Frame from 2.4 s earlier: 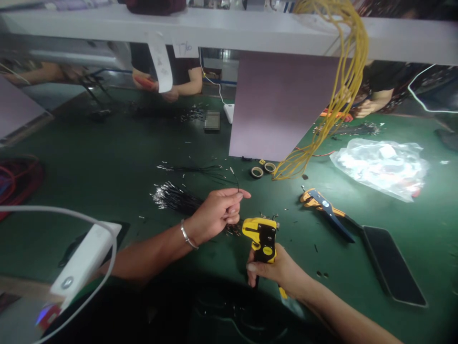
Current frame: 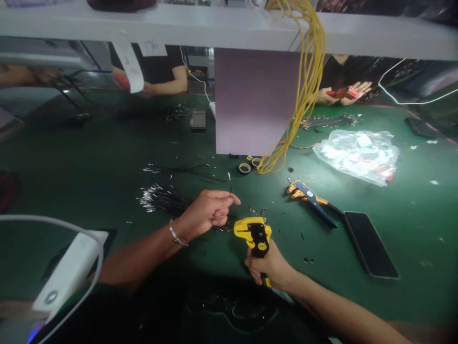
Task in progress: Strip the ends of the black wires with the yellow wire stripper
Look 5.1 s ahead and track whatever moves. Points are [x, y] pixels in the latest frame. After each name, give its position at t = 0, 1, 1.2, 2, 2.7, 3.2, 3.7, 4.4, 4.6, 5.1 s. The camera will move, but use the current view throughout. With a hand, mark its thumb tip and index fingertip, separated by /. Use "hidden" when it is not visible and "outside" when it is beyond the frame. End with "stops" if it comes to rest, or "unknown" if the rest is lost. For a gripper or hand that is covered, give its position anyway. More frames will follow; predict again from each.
yellow wire stripper: [258, 241] [268, 243] [266, 237] [266, 231] [285, 229] [270, 229] [264, 228] [276, 213] [275, 212] [268, 211]
thin black wire: [231, 194] [236, 198] [236, 199] [230, 193] [231, 193] [226, 189] [217, 182] [222, 183] [224, 186] [225, 191]
left hand: [236, 202]/[238, 204] [239, 206]/[242, 210] [241, 206]/[244, 209] [232, 197]/[236, 200] [236, 199]/[239, 202] [231, 192]/[235, 195] [223, 182]/[227, 182] [227, 188]/[231, 186] [231, 189]/[234, 189] [231, 195]/[234, 192]
right hand: [247, 263]/[253, 266] [259, 266]/[271, 278] [253, 257]/[267, 272] [255, 244]/[266, 254] [267, 242]/[272, 245] [255, 250]/[254, 245] [251, 251]/[248, 242] [263, 236]/[258, 223] [265, 235]/[259, 222] [257, 232]/[251, 218]

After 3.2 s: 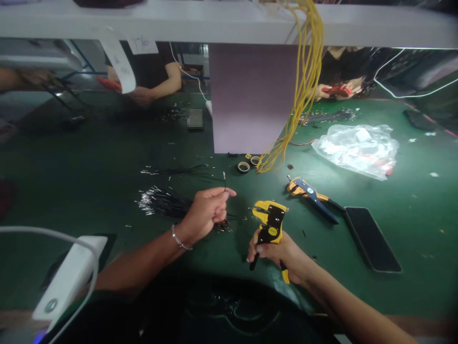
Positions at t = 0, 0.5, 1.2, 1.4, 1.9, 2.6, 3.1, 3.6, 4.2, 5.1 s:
yellow wire stripper: [271, 228] [265, 228] [277, 213] [276, 211] [268, 211] [261, 212] [265, 213] [266, 214] [269, 214] [281, 208]
thin black wire: [225, 189] [215, 183] [221, 183] [223, 187] [224, 191] [231, 198] stops
left hand: [231, 193]/[234, 195] [221, 183]/[226, 183] [226, 188]/[230, 187] [230, 190]/[233, 189] [231, 195]/[234, 192] [235, 202]/[239, 198] [237, 203]/[241, 200] [237, 204]/[241, 200] [237, 203]/[241, 200] [237, 198]/[241, 198]
right hand: [257, 250]/[255, 245] [253, 251]/[250, 243] [265, 236]/[259, 223] [267, 235]/[259, 221] [259, 232]/[252, 218] [252, 229]/[247, 222] [246, 228]/[249, 223] [245, 226]/[252, 226] [247, 221]/[257, 229] [256, 214]/[260, 216]

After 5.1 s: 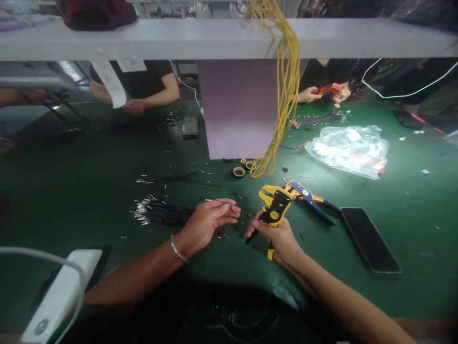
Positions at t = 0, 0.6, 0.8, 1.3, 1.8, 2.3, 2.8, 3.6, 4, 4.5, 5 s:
yellow wire stripper: [275, 212] [266, 216] [261, 221] [254, 232] [254, 232] [253, 233] [253, 234] [256, 235] [253, 236] [257, 237] [254, 232]
thin black wire: [225, 204] [213, 189] [213, 190] [214, 192] [214, 193] [217, 195] [218, 197] [217, 192] [214, 194] [218, 196] [218, 193]
left hand: [231, 205]/[235, 204] [216, 189]/[219, 188] [214, 188]/[219, 187] [219, 193]/[222, 192] [219, 194]/[223, 194] [220, 196]/[224, 195] [223, 199]/[227, 199] [220, 195]/[224, 193] [220, 197]/[224, 195] [224, 200]/[230, 199] [222, 197]/[229, 193]
right hand: [251, 220]/[254, 222] [247, 230]/[250, 227] [244, 238]/[245, 233] [242, 256]/[240, 250] [239, 254]/[240, 249] [237, 254]/[240, 252] [235, 253]/[244, 255] [235, 248]/[245, 253] [237, 254]/[249, 265] [240, 255]/[250, 261] [240, 253]/[248, 257]

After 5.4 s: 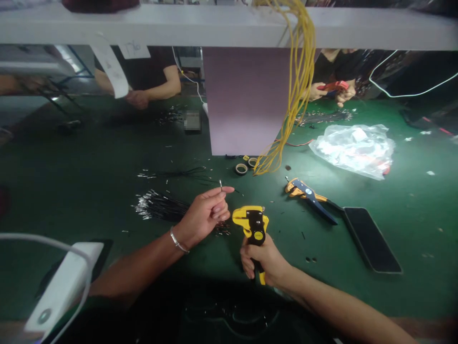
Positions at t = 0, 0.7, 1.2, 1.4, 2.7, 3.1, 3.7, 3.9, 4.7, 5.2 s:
yellow wire stripper: [255, 230] [254, 229] [251, 227] [252, 227] [267, 235] [255, 224] [250, 221] [254, 218] [262, 213] [258, 215]
thin black wire: [222, 190] [225, 195] [225, 199] [223, 196] [211, 184] [212, 185] [215, 187] [219, 188] [218, 188] [228, 195]
left hand: [228, 194]/[234, 191] [230, 198]/[235, 199] [230, 199]/[234, 202] [229, 198]/[233, 200] [217, 184]/[222, 185] [216, 184]/[221, 183] [219, 187]/[224, 185] [222, 190]/[228, 187] [223, 189]/[228, 187] [229, 197]/[236, 197]
right hand: [242, 252]/[248, 255] [244, 249]/[251, 257] [245, 245]/[254, 253] [247, 243]/[255, 248] [250, 251]/[251, 249] [245, 243]/[245, 238] [239, 238]/[238, 232] [241, 234]/[241, 229] [250, 231]/[247, 222] [249, 234]/[243, 227]

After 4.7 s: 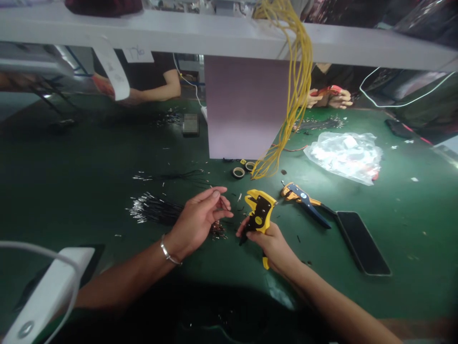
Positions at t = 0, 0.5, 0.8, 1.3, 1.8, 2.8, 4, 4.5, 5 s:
yellow wire stripper: [260, 217] [256, 220] [256, 220] [257, 221] [259, 222] [262, 219] [253, 223] [249, 229] [249, 229]
thin black wire: [217, 192] [226, 199] [227, 202] [228, 202] [229, 202] [228, 201] [217, 192] [221, 195] [222, 198]
left hand: [221, 193]/[226, 191] [228, 201]/[235, 201] [230, 203]/[237, 204] [230, 205]/[237, 206] [232, 205]/[239, 206] [231, 205]/[237, 205] [220, 196]/[223, 194] [223, 199]/[226, 197] [228, 200]/[230, 201]
right hand: [248, 235]/[245, 227] [247, 239]/[241, 231] [246, 238]/[241, 235] [240, 235]/[241, 233] [238, 236]/[245, 238] [243, 228]/[252, 236] [239, 245]/[237, 237] [235, 253]/[233, 246] [233, 251]/[234, 246]

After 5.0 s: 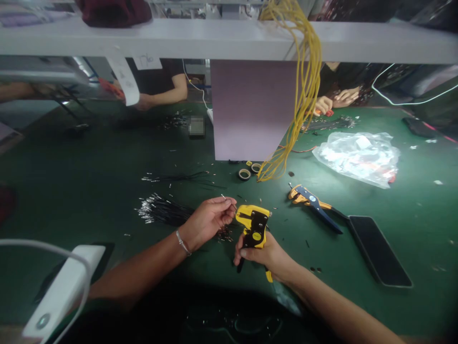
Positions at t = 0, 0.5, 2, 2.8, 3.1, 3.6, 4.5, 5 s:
yellow wire stripper: [255, 232] [255, 231] [249, 236] [241, 238] [243, 238] [246, 235] [253, 225] [252, 224]
thin black wire: [228, 200] [227, 198] [226, 194] [228, 195] [228, 195] [226, 195] [227, 192] [223, 191]
left hand: [233, 202]/[236, 203] [232, 200]/[234, 200] [229, 195]/[234, 196] [235, 197]/[236, 200] [235, 197]/[236, 200] [232, 196]/[234, 197] [232, 193]/[234, 193] [230, 193]/[233, 193]
right hand: [239, 253]/[240, 249] [237, 247]/[242, 246] [240, 248]/[237, 243] [239, 258]/[241, 256] [237, 255]/[235, 251] [239, 249]/[238, 248] [239, 243]/[246, 247] [243, 243]/[248, 249]

